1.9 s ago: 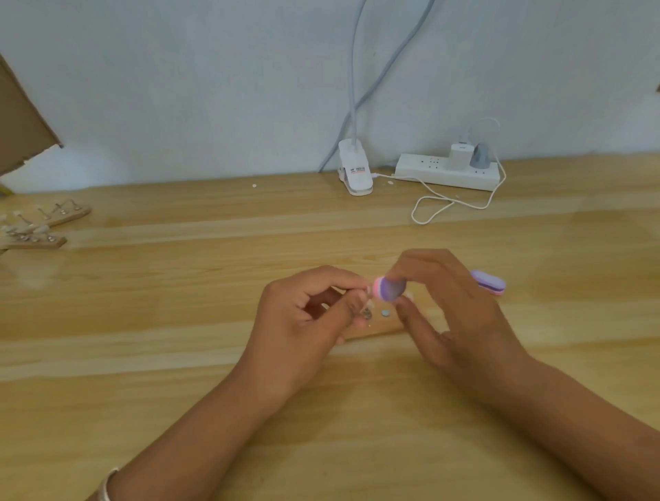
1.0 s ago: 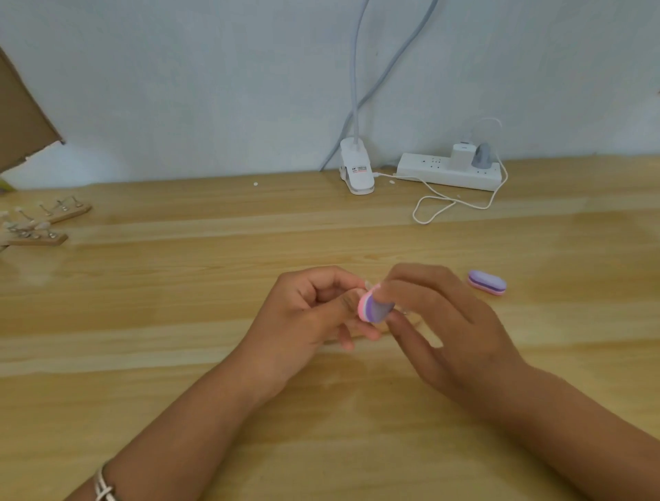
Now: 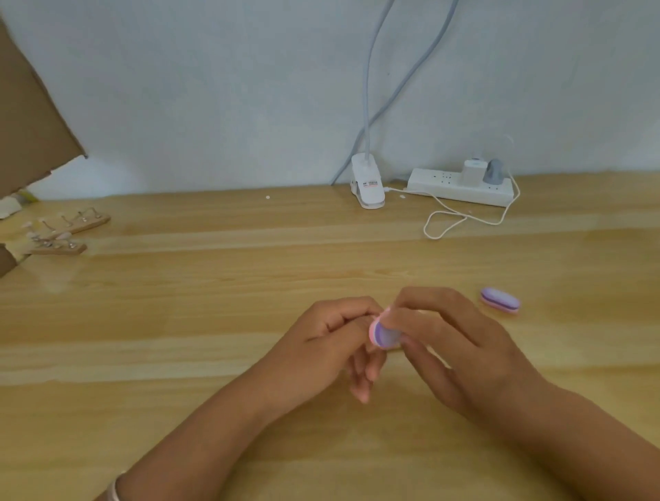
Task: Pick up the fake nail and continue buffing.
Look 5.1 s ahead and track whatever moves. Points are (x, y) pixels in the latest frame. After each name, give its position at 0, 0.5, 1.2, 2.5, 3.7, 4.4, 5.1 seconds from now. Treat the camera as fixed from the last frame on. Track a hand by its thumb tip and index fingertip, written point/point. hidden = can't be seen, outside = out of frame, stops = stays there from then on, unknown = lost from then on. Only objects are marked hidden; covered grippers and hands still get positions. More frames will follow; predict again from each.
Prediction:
purple and pink nail buffer: (385, 332) (414, 305) (401, 324) (407, 307) (390, 314) (420, 287) (418, 304)
fake nail on metal peg: (380, 314) (380, 321) (377, 323) (387, 319) hidden (384, 303) (394, 313)
left hand: (380, 320)/(387, 349) (378, 324)/(368, 353) (379, 328)/(373, 359) (390, 320)/(397, 343) (384, 311)/(380, 300) (388, 309)/(383, 301) (405, 328)/(396, 318)
right hand: (406, 319)/(385, 308) (429, 299)/(414, 284) (423, 312)/(402, 303) (426, 304)/(407, 289) (405, 316)/(395, 287) (429, 294)/(420, 269) (430, 306)/(422, 288)

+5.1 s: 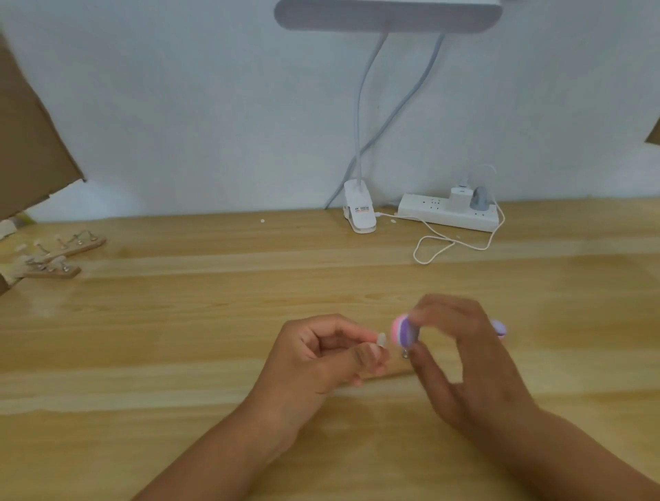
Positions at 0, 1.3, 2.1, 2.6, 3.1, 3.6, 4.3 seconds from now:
purple and pink nail buffer: (404, 332) (410, 321) (412, 318) (380, 360) (407, 325) (374, 365) (374, 359)
left hand: (391, 355)/(383, 345) (370, 340)/(376, 354) (374, 342)/(381, 358) (376, 352)/(386, 368) (372, 346)/(378, 366) (375, 357)/(382, 376) (378, 355)/(386, 367)
right hand: (416, 333)/(408, 316) (426, 318)/(405, 310) (423, 319)/(413, 302) (405, 342)/(373, 345) (432, 324)/(404, 314) (401, 346)/(380, 349) (402, 338)/(376, 335)

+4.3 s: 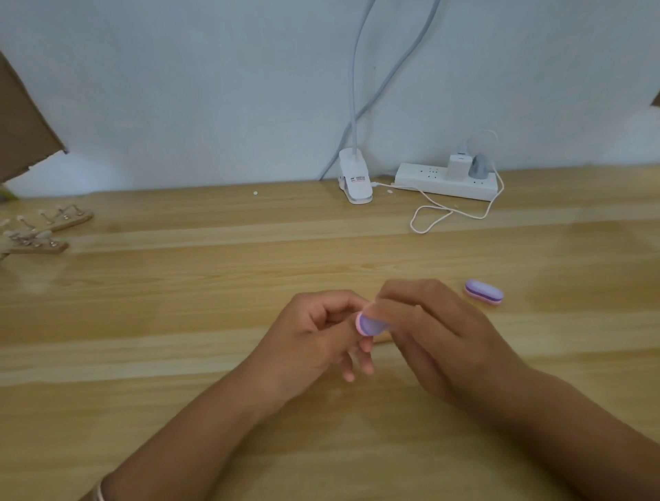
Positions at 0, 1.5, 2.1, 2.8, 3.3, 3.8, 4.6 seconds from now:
purple and pink nail buffer: (370, 323) (398, 290) (396, 293) (396, 292) (369, 335) (414, 274) (432, 308)
fake nail on metal peg: hidden (371, 311) (369, 307) (371, 309) (371, 308) (370, 306) (387, 313)
left hand: (374, 319)/(383, 331) (368, 318)/(372, 310) (366, 313)/(370, 307) (366, 306)/(375, 317) (368, 315)/(381, 329) (365, 306)/(377, 328) (378, 313)/(387, 306)
right hand: (399, 302)/(372, 300) (423, 291)/(396, 280) (421, 291)/(398, 282) (420, 289)/(397, 276) (393, 313)/(367, 304) (424, 283)/(413, 263) (391, 316)/(388, 305)

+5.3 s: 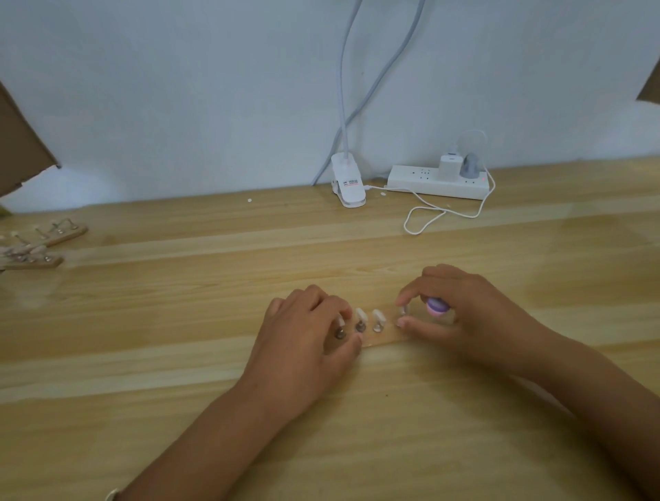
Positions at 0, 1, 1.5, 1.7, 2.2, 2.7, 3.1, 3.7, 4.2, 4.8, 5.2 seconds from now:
purple and pink nail buffer: (437, 306) (391, 307) (384, 306) (380, 311) (366, 330) (377, 316) (364, 329) (364, 331) (386, 301) (388, 301) (381, 309)
fake nail on metal peg: (402, 311) (371, 311) (367, 316) (366, 315) (364, 312) (361, 309) (363, 308) (364, 306) (366, 305) (366, 307) hidden
left hand: (364, 335)/(358, 312) (366, 312)/(377, 316) (364, 316)/(375, 314) (367, 316)/(376, 316) (366, 315)/(373, 314) (364, 316)/(374, 313) (366, 312)/(373, 317) (373, 315)/(382, 292) (368, 313)/(378, 317) (366, 316)/(383, 317) (370, 317)/(384, 319)
right hand: (399, 323)/(398, 314) (389, 317)/(372, 301) (397, 305)/(386, 294) (399, 302)/(384, 298) (389, 308)/(371, 315) (398, 301)/(383, 304) (393, 307)/(372, 314) (387, 305)/(373, 309) (406, 295)/(393, 292) (410, 292)/(395, 288) (403, 297)/(390, 293)

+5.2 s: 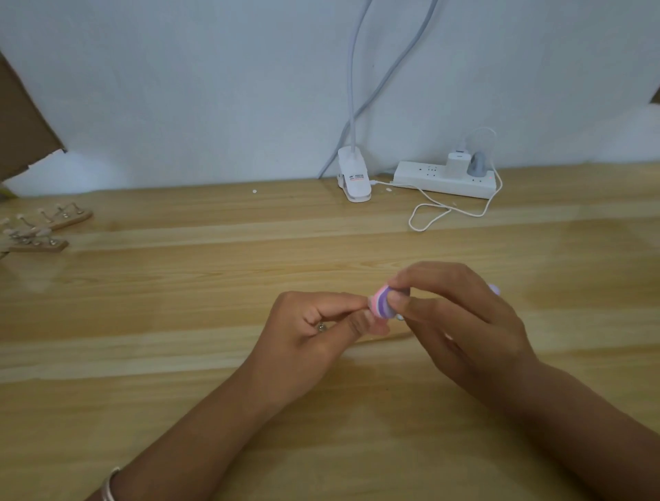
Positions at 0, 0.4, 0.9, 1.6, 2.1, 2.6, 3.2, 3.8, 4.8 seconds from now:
purple and pink nail buffer: (385, 303) (376, 310) (376, 315) (414, 301) (418, 308) (430, 300) stops
fake nail on metal peg: hidden hidden hidden (355, 285) (356, 296) (363, 300) (370, 309) (379, 316) (378, 322)
left hand: (374, 310)/(387, 312) (376, 312)/(388, 317) (380, 310)/(389, 310) (352, 295)/(363, 291) (350, 304)/(365, 300) (360, 304)/(370, 305) (368, 307)/(376, 313) (378, 312)/(386, 314) (376, 319)/(384, 321)
right hand: (407, 291)/(395, 287) (398, 296)/(386, 293) (401, 292)/(384, 293) (396, 317)/(383, 294) (385, 321)/(383, 312) (387, 307)/(384, 286) (385, 314)/(381, 320) (385, 317)/(388, 323) (379, 322)/(401, 324)

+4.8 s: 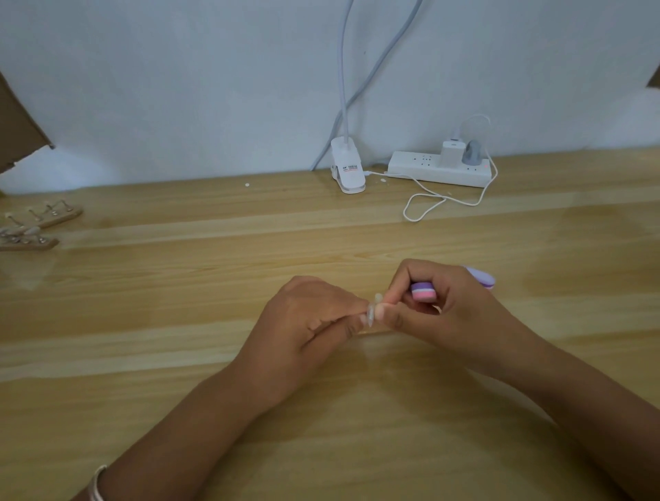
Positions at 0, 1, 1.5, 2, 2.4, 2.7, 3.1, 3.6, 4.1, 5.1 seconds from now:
purple and pink nail buffer: (424, 291) (436, 321) (426, 281) (374, 294) (372, 299) (364, 308) (370, 296) (371, 292) (365, 306) (367, 316)
fake nail on metal peg: (370, 314) (370, 317) (364, 294) hidden hidden hidden hidden hidden (360, 286) (352, 305)
left hand: (368, 311)/(377, 313) (365, 311)/(374, 311) (362, 294)/(373, 292) (362, 294)/(367, 287) (361, 300)/(365, 293) (366, 305)/(374, 299) (365, 303)/(375, 301) (363, 297)/(375, 292) (360, 295)/(372, 293) (358, 305)/(358, 337)
right hand: (371, 313)/(393, 315) (376, 314)/(382, 321) (386, 290)/(381, 278) (381, 292)/(362, 272) (390, 292)/(375, 280) (388, 286)/(372, 287) (396, 285)/(378, 274) (400, 280)/(381, 272) (392, 286)/(374, 279) (397, 294)/(375, 286)

